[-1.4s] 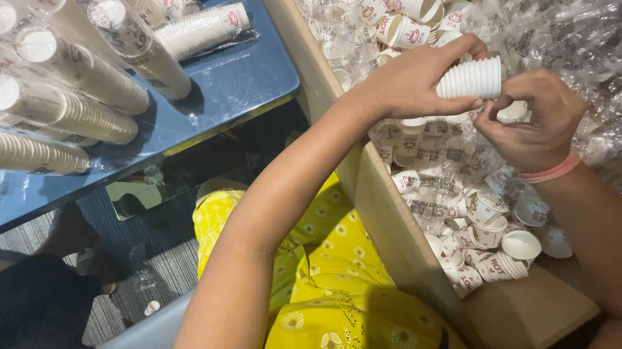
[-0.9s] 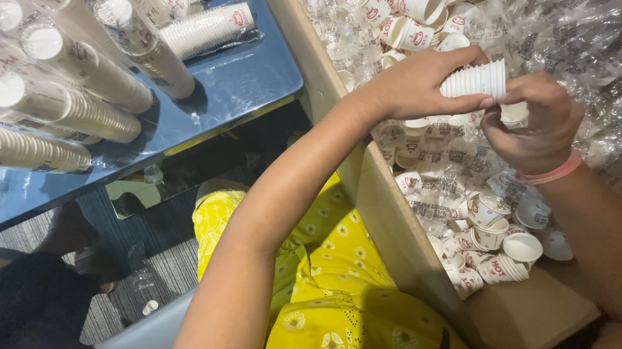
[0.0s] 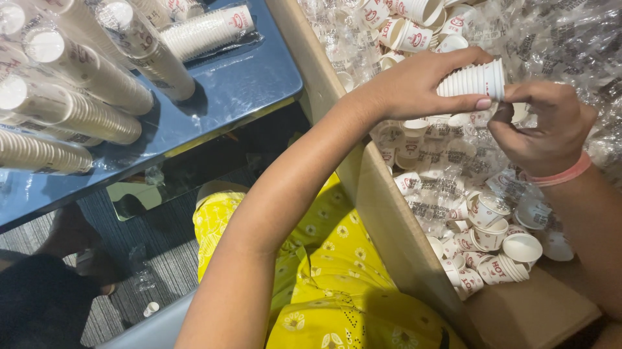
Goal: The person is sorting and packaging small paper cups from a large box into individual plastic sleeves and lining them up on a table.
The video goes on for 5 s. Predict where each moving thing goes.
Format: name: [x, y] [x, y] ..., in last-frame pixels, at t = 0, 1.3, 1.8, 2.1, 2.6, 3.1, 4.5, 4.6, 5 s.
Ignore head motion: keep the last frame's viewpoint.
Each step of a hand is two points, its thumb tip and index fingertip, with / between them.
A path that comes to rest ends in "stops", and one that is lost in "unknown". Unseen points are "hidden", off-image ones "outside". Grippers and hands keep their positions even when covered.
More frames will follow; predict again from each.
tall stack of white paper cups: [457, 84] [450, 103] [449, 61] [448, 48] [453, 82] [454, 111] [455, 80] [458, 81] [462, 87]
short stack of HOT paper cups: hidden hidden hidden hidden hidden hidden [529, 55] [531, 56] [513, 74]
left hand: [483, 106]/[492, 63] [484, 105]/[500, 67] [485, 72]/[498, 24] [476, 53]/[467, 4] [481, 86]/[482, 41] [473, 130]/[498, 55] [481, 96]/[494, 40] [481, 95]/[494, 37] [480, 104]/[501, 45]
right hand: [498, 104]/[519, 87] [513, 109]/[531, 116] [513, 92]/[524, 77] [417, 157]/[414, 135] [508, 76]/[496, 71] [468, 106]/[481, 87] [532, 77]/[552, 61] [536, 79]/[559, 60] [514, 94]/[524, 70]

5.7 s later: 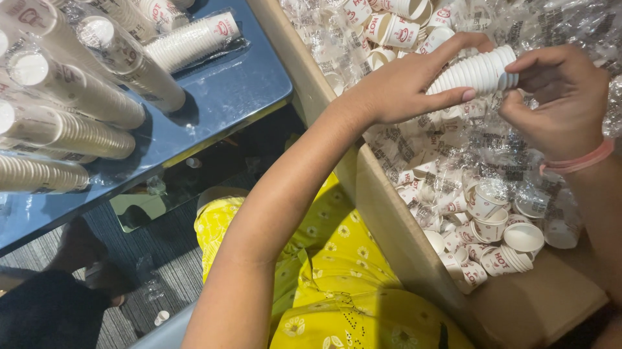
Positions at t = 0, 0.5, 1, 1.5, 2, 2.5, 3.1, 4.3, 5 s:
tall stack of white paper cups: [455, 80] [455, 81] [454, 87] [456, 88] [448, 64] [447, 68] [453, 85] [434, 55] [449, 76]
small white paper cup: hidden hidden hidden hidden hidden [487, 82] [529, 41] hidden hidden
left hand: [473, 99]/[486, 42] [473, 98]/[490, 41] [472, 104]/[501, 44] [470, 107]/[495, 40] [470, 83]/[470, 9] [461, 88]/[471, 10] [464, 114]/[492, 33] [453, 70]/outside [462, 107]/[487, 17]
right hand: [504, 90]/[518, 66] [519, 82]/[538, 62] [507, 88]/[527, 69] [517, 97]/[519, 63] [473, 120]/[464, 103] [480, 102]/[492, 96] [535, 64]/[538, 51] [476, 71]/[473, 68] [504, 69]/[513, 45]

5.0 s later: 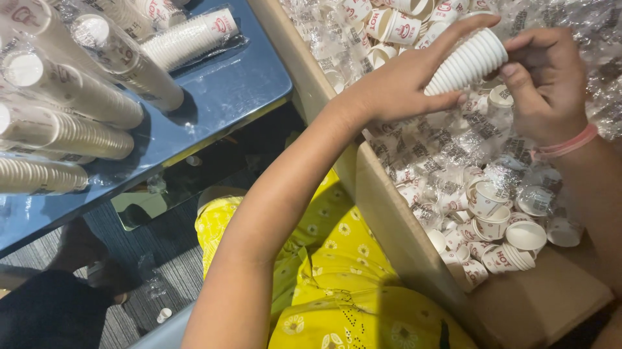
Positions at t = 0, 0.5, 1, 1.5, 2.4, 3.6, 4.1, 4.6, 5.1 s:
tall stack of white paper cups: [449, 74] [447, 57] [444, 60] [442, 60] [446, 59] [439, 61] [443, 70] [440, 72] [440, 79]
left hand: [462, 105]/[488, 14] [464, 78]/outside [459, 83]/outside [454, 80]/outside [459, 82]/outside [454, 86]/[454, 2] [461, 93]/[460, 10] [462, 95]/[458, 13] [464, 99]/[467, 15]
right hand: [505, 66]/[513, 42] [422, 143]/[403, 124] [417, 150]/[431, 157] [450, 130]/[441, 111] [486, 109]/[496, 88] [404, 182]/[385, 172] [551, 42]/[541, 37] [432, 131]/[425, 107] [491, 75]/[487, 73]

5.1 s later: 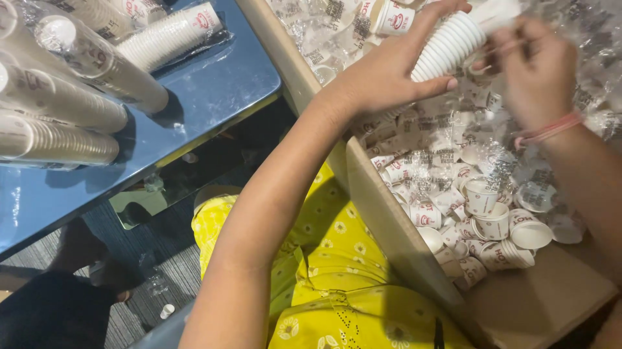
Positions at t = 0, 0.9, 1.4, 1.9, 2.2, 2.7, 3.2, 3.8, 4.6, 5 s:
tall stack of white paper cups: [430, 64] [428, 72] [412, 77] [379, 100] [388, 47] [310, 67] [214, 91] [215, 89] [185, 98] [185, 98]
left hand: [455, 84]/outside [452, 102]/[465, 3] [447, 82]/[424, 36] [424, 62]/[413, 37] [397, 6]/[420, 16] [407, 42]/[386, 2] [257, 103]/[210, 69] [254, 98]/[209, 76] [257, 170]/[225, 144] [253, 174]/[255, 146]
right hand: [484, 57]/[480, 55] [465, 78]/[454, 52] [429, 97]/[434, 70] [415, 83]/[392, 93] [411, 64]/[382, 76] [402, 72]/[419, 96] [284, 96]/[292, 104] [318, 97]/[306, 78] outside outside

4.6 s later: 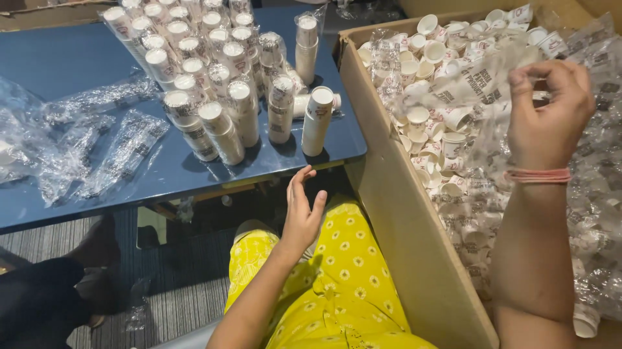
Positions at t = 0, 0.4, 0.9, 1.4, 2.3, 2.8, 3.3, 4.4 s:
clear printed plastic sleeve: [471, 85] [541, 84] [334, 238] [292, 250] [318, 212] [322, 210] [324, 210] [349, 99]
left hand: [320, 194]/[302, 169] [327, 192]/[330, 175] [293, 184]/[293, 136] [313, 174]/[309, 173] [324, 169]/[323, 163] [319, 171]/[320, 164] [312, 168]/[312, 167] [300, 126]/[302, 118]
right hand: [520, 82]/[528, 79] [575, 86]/[567, 79] [361, 169]/[355, 153] [330, 172]/[322, 169] [331, 178]/[324, 157] [333, 180]/[339, 175] [345, 176]/[351, 162] [335, 86]/[343, 81]

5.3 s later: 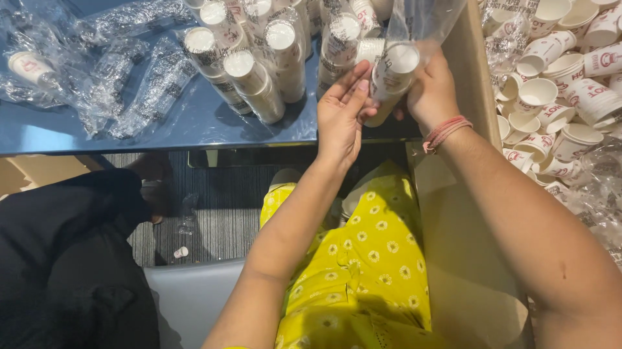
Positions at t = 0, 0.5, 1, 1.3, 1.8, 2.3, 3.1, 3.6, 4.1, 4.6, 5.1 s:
tall stack of white paper cups: [390, 85] [390, 85] [390, 85] [390, 85] [323, 88] [319, 112] [243, 129] [274, 149] [252, 163] [255, 215] [431, 100]
clear printed plastic sleeve: [410, 39] [398, 66] [388, 78] [380, 84] [323, 88] [319, 112] [243, 129] [274, 149] [252, 163] [255, 215] [431, 101]
left hand: [364, 82]/[365, 65] [363, 104]/[368, 87] [357, 120]/[357, 96] [385, 119]/[353, 80] [360, 115]/[349, 84] [365, 154]/[363, 123] [271, 132]/[299, 102] [300, 149]/[313, 124] [285, 150]/[298, 134] [327, 169]/[279, 151] [378, 162]/[341, 110]
right hand: [406, 55]/[400, 51] [392, 95]/[401, 77] [400, 99]/[403, 94] [400, 107]/[400, 96] [381, 147]/[375, 89] [365, 152]/[383, 147] [378, 153]/[390, 155] [354, 179]/[339, 181] [348, 194]/[331, 184] [341, 205]/[327, 159] [376, 151]/[358, 115]

